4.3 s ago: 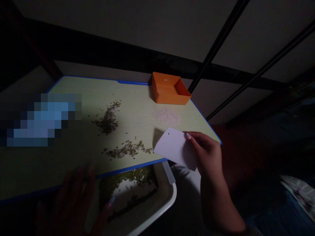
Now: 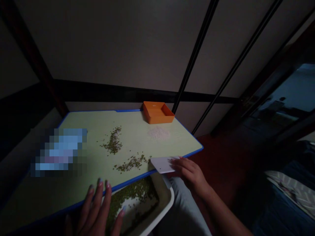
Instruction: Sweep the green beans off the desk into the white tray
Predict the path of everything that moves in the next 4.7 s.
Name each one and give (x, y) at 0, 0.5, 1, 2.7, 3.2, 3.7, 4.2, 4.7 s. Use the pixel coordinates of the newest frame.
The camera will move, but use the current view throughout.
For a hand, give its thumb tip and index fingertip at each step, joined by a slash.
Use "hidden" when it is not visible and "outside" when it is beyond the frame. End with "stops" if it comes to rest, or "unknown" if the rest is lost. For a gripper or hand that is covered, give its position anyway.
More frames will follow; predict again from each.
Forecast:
white plastic scraper: (165, 165) (166, 160) (158, 149) (160, 168) (158, 165) (146, 173) (151, 148) (145, 152)
right hand: (178, 171)/(171, 167) (178, 167)/(170, 163) (171, 154)/(162, 151) (171, 171)/(160, 172) (171, 166)/(159, 168) (158, 172)/(145, 175) (169, 152)/(159, 145) (161, 152)/(151, 152)

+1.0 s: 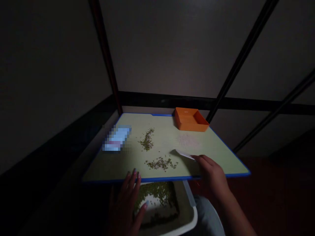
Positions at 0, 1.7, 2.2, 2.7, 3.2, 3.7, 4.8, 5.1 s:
white plastic scraper: (185, 155) (185, 174) (183, 170) (171, 174) (178, 152) (172, 154) (193, 151) (192, 152)
left hand: (137, 201)/(139, 179) (138, 203)/(137, 178) (138, 203)/(137, 179) (136, 203)/(137, 180) (138, 202)/(138, 178) (138, 200)/(138, 177) (143, 196)/(139, 173) (140, 199)/(138, 175)
right hand: (199, 163)/(189, 157) (196, 181)/(184, 178) (197, 176)/(184, 173) (183, 178)/(169, 175) (197, 161)/(186, 151) (187, 158)/(178, 156) (196, 140)/(192, 140) (195, 142)/(190, 142)

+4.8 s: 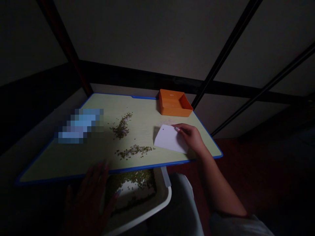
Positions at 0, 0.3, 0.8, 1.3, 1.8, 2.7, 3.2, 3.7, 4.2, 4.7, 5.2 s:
white plastic scraper: (171, 139) (171, 140) (171, 146) (167, 156) (171, 161) (168, 160) (165, 148) (164, 141) (149, 145) (160, 152) (173, 140)
right hand: (176, 128)/(172, 128) (175, 130)/(170, 129) (175, 134)/(170, 135) (171, 143)/(165, 144) (192, 166)/(183, 166) (179, 174)/(169, 167) (175, 157)/(166, 153) (174, 147)/(166, 146) (164, 149)/(155, 150) (177, 158)/(167, 157) (181, 132)/(177, 130)

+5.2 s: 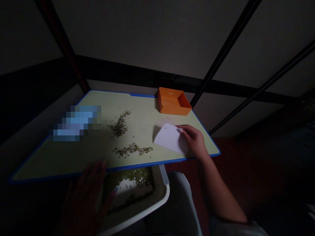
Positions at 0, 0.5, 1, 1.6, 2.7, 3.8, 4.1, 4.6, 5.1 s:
white plastic scraper: (171, 138) (168, 140) (172, 146) (173, 149) (168, 151) (159, 158) (177, 149) (168, 165) (162, 168)
right hand: (179, 130)/(176, 128) (173, 129)/(170, 130) (177, 134)/(175, 135) (180, 137)/(177, 137) (173, 139)/(173, 142) (165, 144)/(165, 147) (191, 146)/(190, 152) (178, 176)/(172, 173) (168, 181)/(162, 178)

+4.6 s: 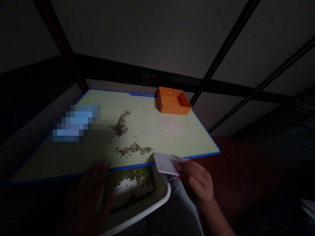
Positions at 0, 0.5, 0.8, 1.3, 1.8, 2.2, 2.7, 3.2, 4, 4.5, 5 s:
white plastic scraper: (170, 165) (165, 167) (169, 163) (170, 158) (168, 160) (169, 153) (169, 150) (163, 157) (173, 151) (171, 154) (171, 153)
right hand: (180, 175)/(175, 172) (171, 180)/(164, 177) (175, 176)/(169, 173) (174, 168)/(169, 165) (172, 171)/(167, 168) (173, 164)/(169, 161) (175, 157)/(171, 154) (171, 168)/(166, 163) (178, 139)/(178, 141) stops

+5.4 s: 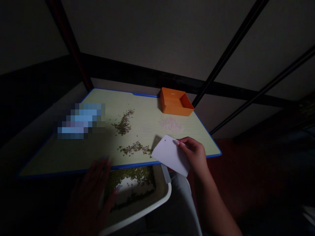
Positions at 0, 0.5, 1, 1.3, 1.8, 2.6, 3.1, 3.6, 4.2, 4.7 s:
white plastic scraper: (171, 155) (168, 159) (162, 153) (158, 156) (160, 164) (171, 167) (166, 170) (168, 168) (172, 168) (171, 165)
right hand: (177, 142)/(177, 145) (173, 145)/(173, 148) (167, 139)/(167, 142) (161, 142)/(161, 144) (165, 150)/(163, 152) (190, 182)/(185, 178) (172, 186)/(163, 181) (173, 183)/(165, 171) (183, 183)/(173, 171) (178, 180)/(170, 171)

